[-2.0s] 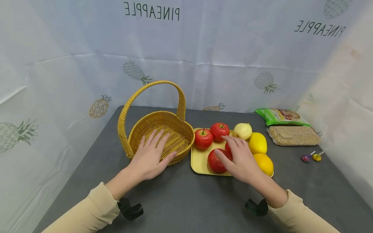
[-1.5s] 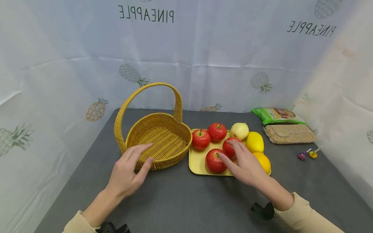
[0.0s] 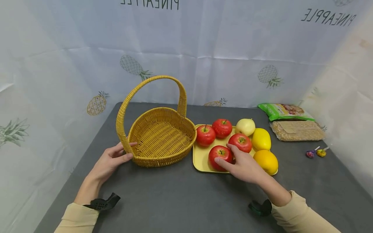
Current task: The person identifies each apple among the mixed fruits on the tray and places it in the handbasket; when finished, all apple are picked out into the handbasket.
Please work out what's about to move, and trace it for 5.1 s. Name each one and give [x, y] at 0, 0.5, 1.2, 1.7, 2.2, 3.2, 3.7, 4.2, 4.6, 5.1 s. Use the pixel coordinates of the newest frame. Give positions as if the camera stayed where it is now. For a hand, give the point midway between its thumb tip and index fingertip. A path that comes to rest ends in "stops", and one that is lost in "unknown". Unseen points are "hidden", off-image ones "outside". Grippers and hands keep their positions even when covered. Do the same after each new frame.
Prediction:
red apple: [220, 159] [218, 156] [213, 137] [204, 125] [201, 123] [181, 117] [173, 119] [170, 117] [166, 117] [163, 119]
right hand: [223, 153] [219, 155] [215, 133] [206, 122] [201, 119] [182, 114] [174, 116] [170, 114] [166, 114] [162, 115]

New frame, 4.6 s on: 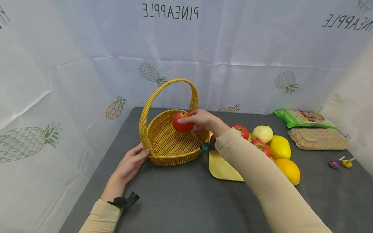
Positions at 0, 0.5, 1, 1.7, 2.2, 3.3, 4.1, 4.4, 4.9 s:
right hand: [182, 119] [178, 120] [176, 122] [178, 122] [184, 119] [208, 127] [224, 137] stops

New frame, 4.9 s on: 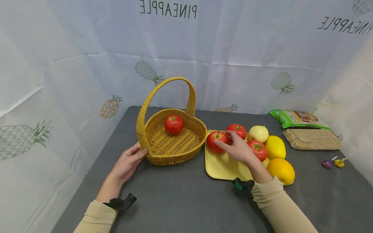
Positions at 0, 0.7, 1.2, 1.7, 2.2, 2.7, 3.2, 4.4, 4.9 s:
red apple: [217, 142] [217, 141] [216, 145] [215, 144] [220, 136] [213, 129] [198, 123] [179, 125] [177, 123]
right hand: [222, 137] [220, 138] [218, 144] [216, 145] [219, 137] [211, 130] [196, 125] [178, 124] [176, 121]

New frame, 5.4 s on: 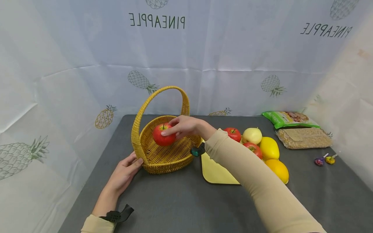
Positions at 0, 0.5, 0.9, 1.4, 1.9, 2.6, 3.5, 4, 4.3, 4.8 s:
red apple: [164, 135] [158, 142] [156, 145] [154, 149] stops
right hand: [163, 131] [157, 140] [153, 143] [150, 146] [155, 140] [170, 131] [195, 139] [208, 142] [217, 138] [232, 136]

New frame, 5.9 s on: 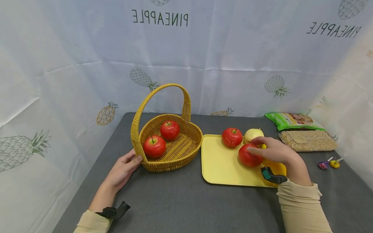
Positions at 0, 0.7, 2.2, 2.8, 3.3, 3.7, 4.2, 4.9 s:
red apple: [251, 155] [237, 155] [221, 156] [217, 155] [216, 151] [213, 145] [206, 138] [193, 138]
right hand: [250, 148] [239, 152] [221, 153] [219, 153] [219, 149] [217, 142] [210, 136] [197, 135]

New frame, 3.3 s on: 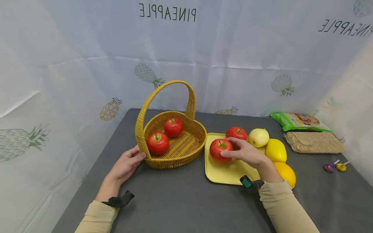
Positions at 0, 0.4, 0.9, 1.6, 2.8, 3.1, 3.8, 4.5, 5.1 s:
red apple: [221, 150] [219, 144] [213, 137] [200, 136] [183, 142] [179, 145] [176, 146] [174, 149] [167, 151]
right hand: [223, 148] [222, 141] [215, 135] [201, 134] [182, 138] [178, 142] [175, 145] [172, 147] [167, 149]

